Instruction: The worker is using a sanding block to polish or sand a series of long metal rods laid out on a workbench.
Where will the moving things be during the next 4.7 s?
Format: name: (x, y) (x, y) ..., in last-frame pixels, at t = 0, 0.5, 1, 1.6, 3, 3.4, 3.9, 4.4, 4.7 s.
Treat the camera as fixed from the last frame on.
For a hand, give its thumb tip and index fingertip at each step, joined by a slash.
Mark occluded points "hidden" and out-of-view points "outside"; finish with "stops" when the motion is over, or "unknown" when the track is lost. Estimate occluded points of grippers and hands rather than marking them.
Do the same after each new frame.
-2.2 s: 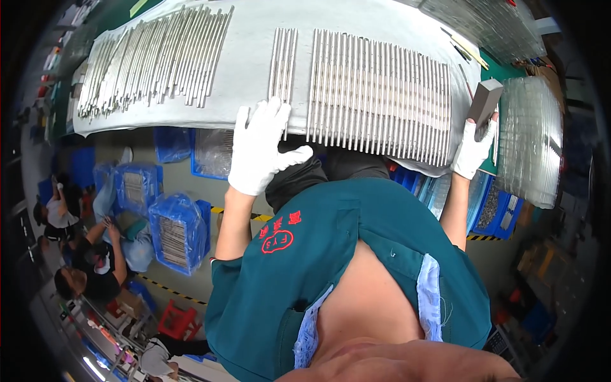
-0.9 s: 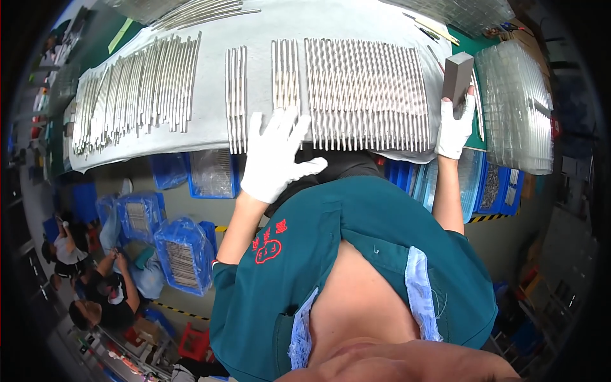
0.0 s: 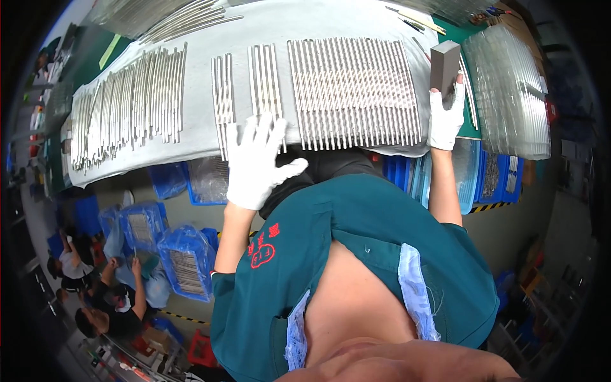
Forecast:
left hand: (303, 162)/(278, 119) (340, 157)/(323, 106) (317, 157)/(295, 111) (319, 156)/(300, 110) (346, 164)/(339, 113) (368, 167)/(373, 115) (349, 171)/(347, 120) (365, 169)/(374, 119) (353, 168)/(353, 118)

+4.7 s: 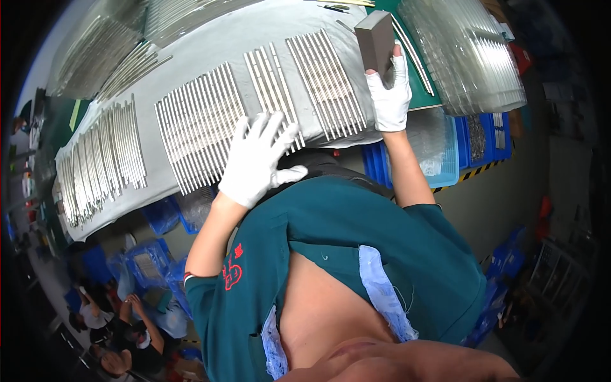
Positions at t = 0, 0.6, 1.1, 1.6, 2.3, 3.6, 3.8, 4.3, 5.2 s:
row of metal rods: (267, 101) (257, 109) (248, 109) (244, 111) (242, 113) (248, 113) (245, 112) (250, 110) (259, 106)
left hand: (305, 172)/(293, 122) (334, 160)/(339, 111) (358, 152)/(362, 103) (322, 163)/(311, 109) (310, 172)/(298, 123) (337, 164)/(334, 115) (295, 168)/(279, 119) (320, 169)/(309, 115) (241, 161)/(206, 130)

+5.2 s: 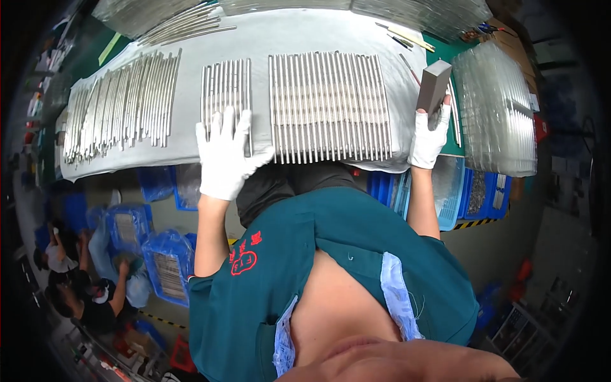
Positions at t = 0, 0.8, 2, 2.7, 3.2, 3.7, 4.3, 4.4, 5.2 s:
gray sanding block: (433, 87) (433, 83) (429, 84) (431, 85) (434, 86) (434, 85) (433, 83) (435, 83) (291, 93)
single metal rod: (203, 113) (205, 116) (231, 108) (229, 106) (219, 109) (229, 106) (234, 111) (233, 112) (233, 129)
left hand: (271, 152)/(246, 111) (252, 145)/(229, 113) (257, 92)/(237, 85) (296, 132)/(271, 90) (267, 130)/(238, 95) (295, 136)/(272, 93) (242, 147)/(242, 161) (239, 143)/(242, 159) (235, 155)/(247, 158)
right hand: (414, 108)/(445, 94) (418, 105)/(447, 91) (414, 107)/(443, 91) (417, 108)/(445, 94) (420, 109)/(447, 95) (420, 108)/(447, 94) (419, 104)/(446, 90) (419, 102)/(447, 89) (307, 119)/(293, 85)

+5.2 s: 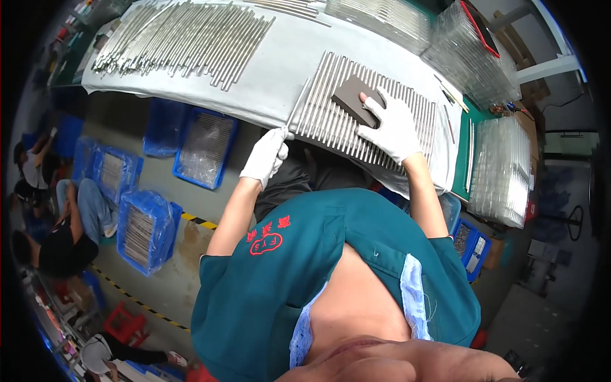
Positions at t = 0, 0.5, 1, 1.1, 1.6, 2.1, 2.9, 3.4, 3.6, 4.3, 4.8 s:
gray sanding block: (358, 99) (314, 78) (338, 98) (331, 86) (335, 96) (328, 73) (339, 104) (371, 124) (359, 114) (325, 87) (347, 95)
single metal rod: (299, 105) (299, 118) (301, 125) (298, 123) (298, 124) (305, 119) (300, 129) (304, 122) stops
left hand: (284, 130)/(292, 139) (284, 139)/(288, 133) (287, 149)/(292, 134) (287, 146)/(291, 132) (289, 146)/(292, 133) (292, 143)/(288, 133) (294, 142)/(290, 135) (290, 146)/(288, 135) stops
right hand: (362, 126)/(362, 94) (326, 110)/(313, 89) (349, 125)/(332, 101) (343, 115)/(328, 91) (347, 127)/(333, 100) (340, 107)/(327, 83) (349, 133)/(336, 108) (378, 155)/(371, 126) (369, 151)/(360, 120) (339, 123)/(327, 98) (361, 127)/(353, 101)

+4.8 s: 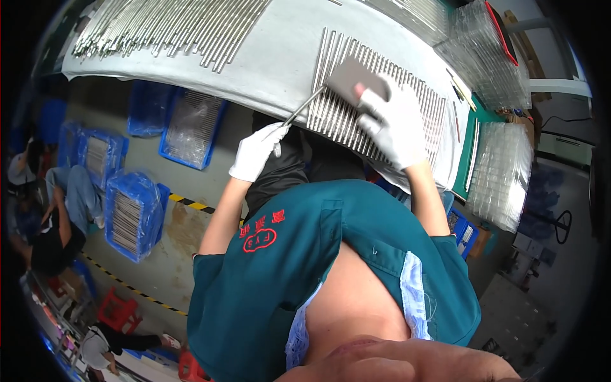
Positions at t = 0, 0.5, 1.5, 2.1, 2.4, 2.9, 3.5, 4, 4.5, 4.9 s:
gray sanding block: (356, 82) (412, 73) (460, 136) (463, 139) (462, 139) (463, 139) (464, 135) (362, 38) (344, 27) (355, 30)
single metal rod: (301, 108) (300, 107) (305, 68) (300, 66) (289, 62) (303, 69) (307, 71) hidden hidden hidden
left hand: (283, 132)/(285, 127) (281, 131)/(284, 127) (312, 73)/(304, 64) (332, 116)/(329, 72) (320, 104)/(309, 59) (345, 120)/(340, 75) (331, 91)/(329, 53) (327, 82)/(320, 55) (334, 80)/(326, 59) (331, 81)/(328, 62)
right hand: (368, 118)/(363, 90) (404, 106)/(417, 77) (438, 147)/(465, 139) (440, 149)/(466, 143) (440, 149)/(467, 143) (441, 148)/(467, 143) (441, 143)/(468, 136) (365, 64)/(358, 41) (355, 51)/(343, 32) (369, 53)/(355, 33)

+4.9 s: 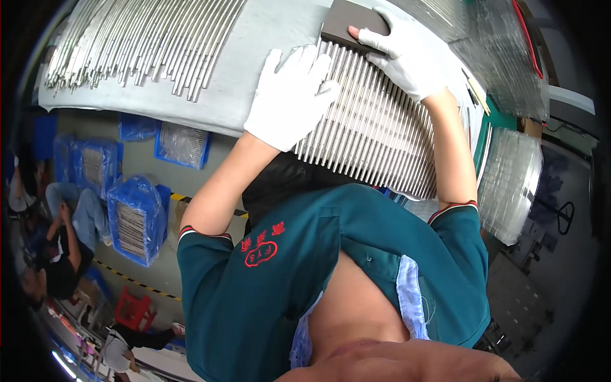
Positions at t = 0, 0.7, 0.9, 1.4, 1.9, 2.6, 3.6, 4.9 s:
gray sanding block: (354, 26) (356, 33) (331, 20) (333, 21) (377, 37) (476, 152) stops
single metal rod: hidden hidden hidden hidden hidden (314, 87) (307, 84) (269, 78)
left hand: (327, 92)/(323, 67) (332, 88)/(322, 68) (338, 91)/(328, 61) (339, 93)/(325, 60) (340, 91)/(328, 63) (345, 130)/(352, 94) (344, 135)/(343, 90) (398, 181)/(419, 142)
right hand: (371, 53)/(354, 29) (367, 57)/(348, 31) (358, 45)/(335, 19) (357, 48)/(341, 24) (392, 64)/(379, 37) (452, 160)/(482, 156) (451, 155)/(483, 159) (449, 155)/(484, 161)

